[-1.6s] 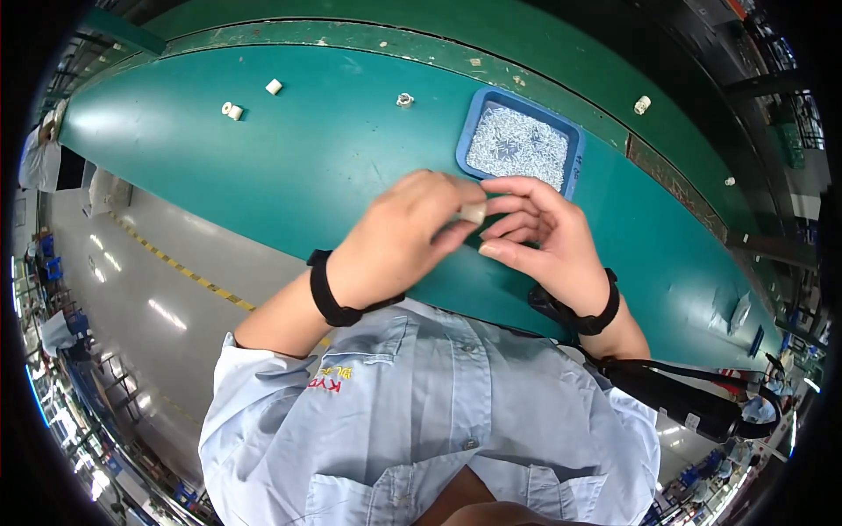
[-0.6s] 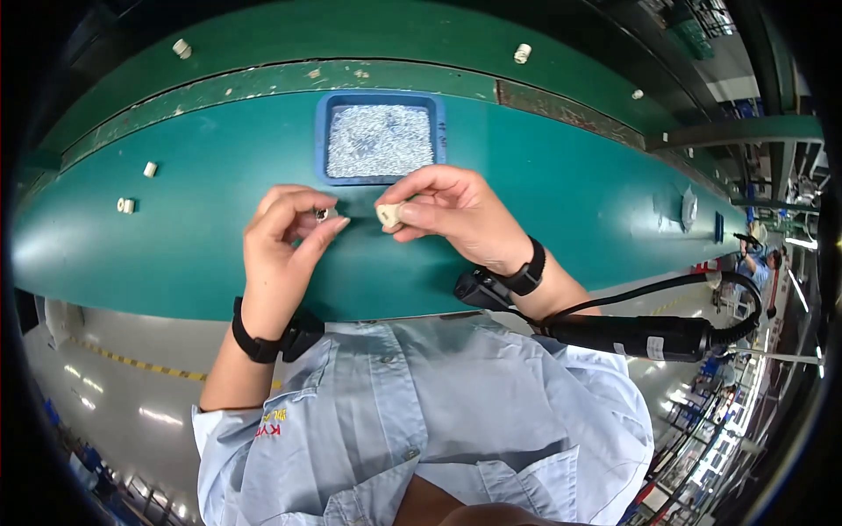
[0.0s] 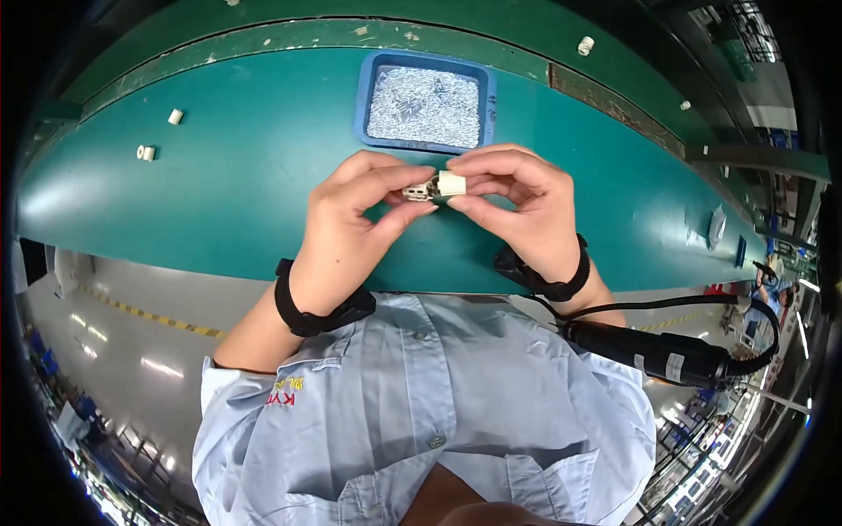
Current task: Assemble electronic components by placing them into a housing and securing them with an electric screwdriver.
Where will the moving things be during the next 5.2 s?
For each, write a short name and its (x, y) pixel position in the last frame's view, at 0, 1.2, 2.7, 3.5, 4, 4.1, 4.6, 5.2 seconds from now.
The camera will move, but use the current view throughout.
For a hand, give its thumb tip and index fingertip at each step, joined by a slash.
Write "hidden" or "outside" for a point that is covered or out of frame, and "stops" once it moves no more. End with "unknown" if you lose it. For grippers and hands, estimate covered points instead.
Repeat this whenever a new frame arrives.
black and orange electric screwdriver: (647, 352) (647, 352) (647, 352) (670, 266) (658, 188) (660, 183) (670, 202) (618, 176)
cream socket body with metal contacts: (420, 191) (418, 209) (433, 183) (427, 176) stops
cream plastic housing cap: (451, 184) (445, 208) (436, 182) (430, 176) stops
cream cylindrical lamp socket: hidden hidden outside (279, 42) (283, 120) (282, 128) (292, 118) (292, 118)
left hand: (420, 205)/(419, 172) (417, 219)/(418, 199) (284, 20)/(267, 6) (291, 48)/(289, 35) (298, 127)/(292, 106) (298, 139)/(286, 108) (435, 132)/(438, 120) (424, 94)/(425, 87)
right hand: (457, 206)/(454, 167) (450, 223)/(439, 198) (438, 191)/(437, 159) (614, 240)/(657, 209) (603, 153)/(628, 133) (615, 151)/(634, 125) (660, 183)/(673, 138) (628, 200)/(636, 142)

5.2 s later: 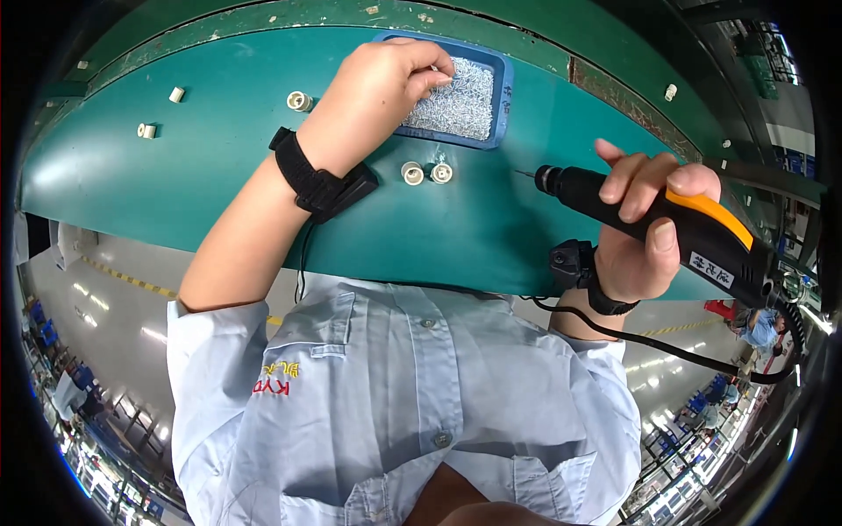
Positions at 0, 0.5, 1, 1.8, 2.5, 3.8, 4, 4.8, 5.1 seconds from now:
black and orange electric screwdriver: (664, 221) (617, 311) (516, 335) (473, 275) (321, 235) (515, 195) (554, 198) (528, 267) (490, 299)
cream cylindrical lamp socket: (413, 174) hidden hidden (415, 198) (421, 199) (417, 202) (417, 202) hidden hidden
left hand: (442, 82)/(444, 74) (452, 225)/(458, 210) (447, 235)/(448, 213) (420, 208)/(419, 193) (423, 208)/(424, 191) (406, 122)/(395, 105) (417, 110)/(411, 105) (430, 219)/(429, 210) (430, 227)/(430, 219)
right hand: (659, 232)/(675, 167) (695, 402)/(709, 327) (664, 409)/(658, 310) (674, 374)/(663, 265) (467, 216)/(465, 155) (598, 320)/(598, 248) (614, 310)/(619, 239) (664, 378)/(657, 295) (638, 398)/(637, 308)

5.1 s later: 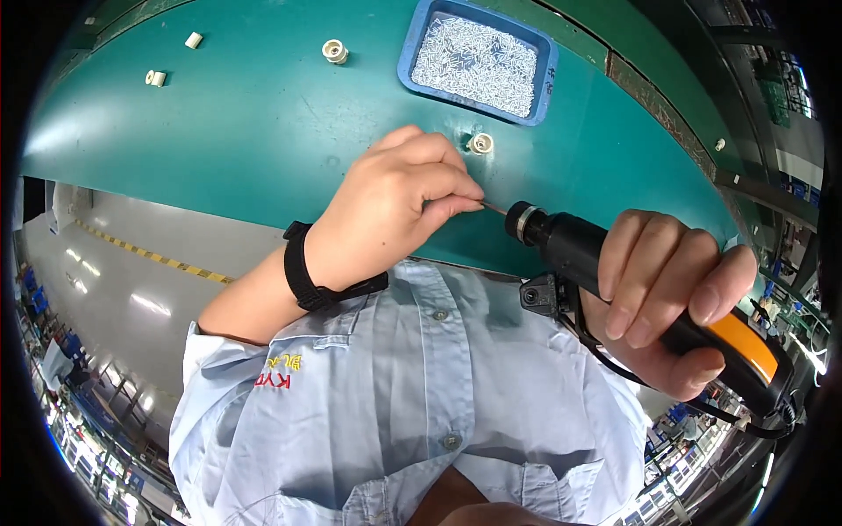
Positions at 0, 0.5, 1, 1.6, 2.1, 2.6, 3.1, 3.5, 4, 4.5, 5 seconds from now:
black and orange electric screwdriver: (651, 292) (642, 292) (631, 269) (569, 242) (551, 215) (691, 284) (681, 251) (675, 248) (678, 263) stops
cream cylindrical lamp socket: hidden hidden (452, 177) (460, 181) (460, 183) (394, 13) hidden hidden hidden hidden hidden
cream cylindrical lamp socket: (334, 51) (334, 51) (334, 51) (334, 51) (334, 51) (334, 51) (334, 51) (338, 59) (458, 184) (463, 179) (463, 179)
left hand: (467, 207)/(470, 197) (464, 206)/(462, 196) (453, 193)/(454, 169) (451, 189)/(451, 171) (459, 191)/(448, 175) (396, 38)/(400, 7) outside (351, 75)/(348, 53) (453, 195)/(464, 175) (461, 69)/(468, 54) (467, 56)/(467, 47)
right hand: (695, 397)/(707, 310) (690, 388)/(693, 293) (669, 348)/(664, 245) (587, 318)/(571, 199) (523, 243)/(530, 172) (742, 391)/(761, 327) (720, 286)/(714, 231) (711, 283)/(705, 227) (714, 308)/(713, 238) (714, 312)/(715, 242) (710, 308)/(712, 234)

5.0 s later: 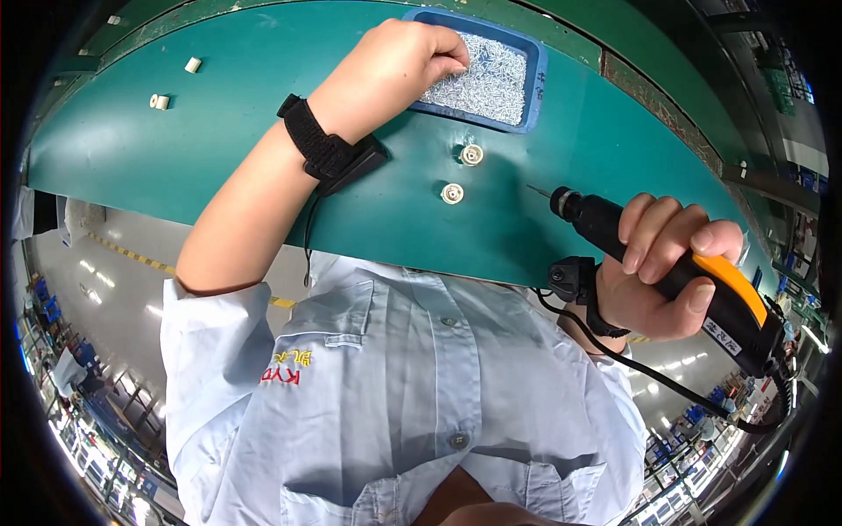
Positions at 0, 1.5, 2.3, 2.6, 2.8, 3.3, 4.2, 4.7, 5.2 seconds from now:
black and orange electric screwdriver: (671, 266) (640, 314) (628, 328) (626, 327) (622, 326) (620, 308) (588, 256) (571, 235) (593, 307)
left hand: (456, 67)/(456, 59) (456, 227)/(446, 206) (459, 237)/(452, 218) (456, 233)/(452, 215) (457, 235)/(452, 218) (453, 225)/(444, 209) (452, 204)/(435, 201) (455, 206)/(434, 200) (450, 224)/(446, 207)
right hand: (703, 319)/(707, 240) (699, 422)/(723, 340) (679, 442)/(701, 365) (674, 441)/(695, 363) (667, 442)/(688, 366) (648, 390)/(649, 289) (564, 247)/(555, 174) (500, 224)/(515, 172) (647, 412)/(641, 316)

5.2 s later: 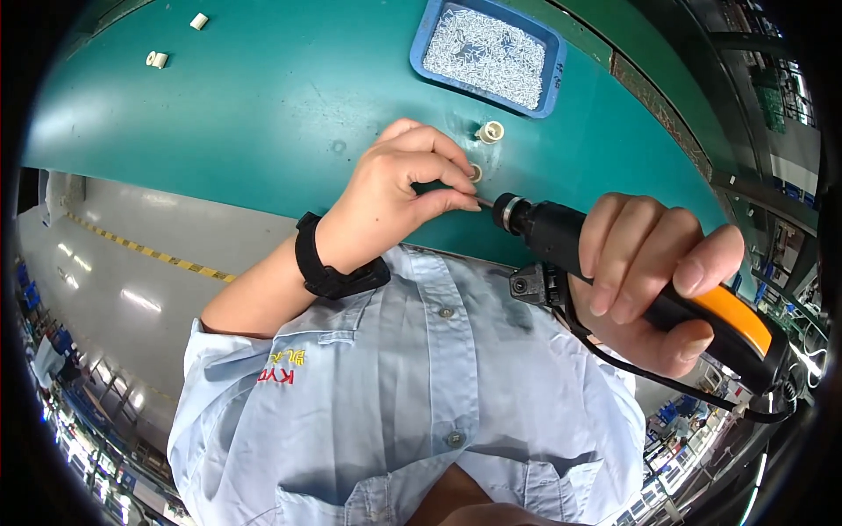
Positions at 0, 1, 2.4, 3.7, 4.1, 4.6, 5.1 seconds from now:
black and orange electric screwdriver: (645, 276) (648, 262) (684, 277) (708, 259) (716, 278) (700, 290) (701, 255)
cream cylindrical lamp socket: (475, 172) (471, 181) outside hidden hidden hidden hidden
left hand: (465, 204)/(463, 187) (469, 191)/(468, 169) outside (470, 57)/(477, 47) (496, 142)/(504, 126) (495, 201)/(495, 179) (490, 156)/(487, 128)
right hand: (694, 369)/(688, 281) (649, 279)/(631, 199) (706, 317)/(702, 260) (723, 278)/(716, 222) (754, 341)/(755, 269) (738, 374)/(748, 297) (733, 299)/(724, 224)

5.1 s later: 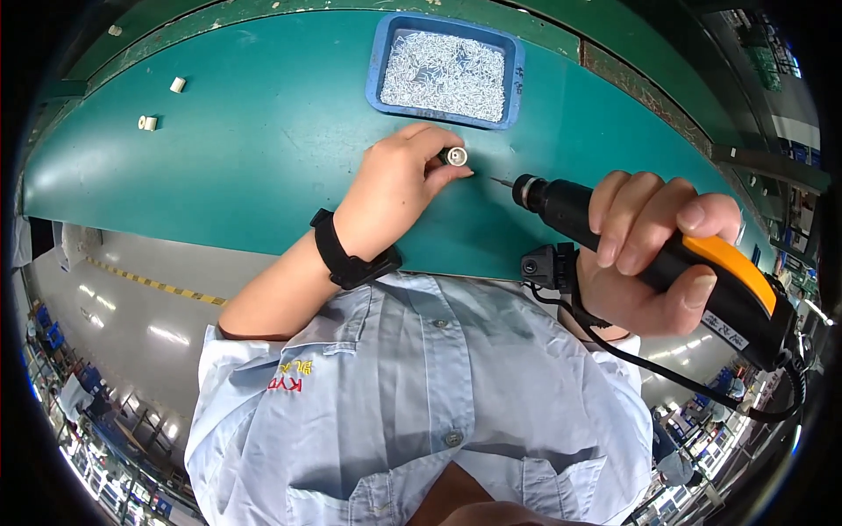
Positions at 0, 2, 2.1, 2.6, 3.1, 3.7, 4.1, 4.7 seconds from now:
black and orange electric screwdriver: (664, 256) (654, 269) (651, 269) (647, 234) (611, 185) (583, 164) (662, 226) (675, 229)
left hand: (463, 172)/(456, 144) (462, 203)/(470, 189) (461, 207)/(466, 193) (470, 194)/(467, 167) (463, 179)/(461, 157) (468, 180)/(465, 162) (459, 151)/(459, 126) (448, 96)/(450, 90)
right hand: (710, 304)/(689, 217) (728, 363)/(732, 277) (720, 367)/(721, 278) (698, 297)/(666, 195) (612, 164)/(575, 105) (526, 142)/(528, 116) (725, 296)/(701, 206) (721, 293)/(707, 202)

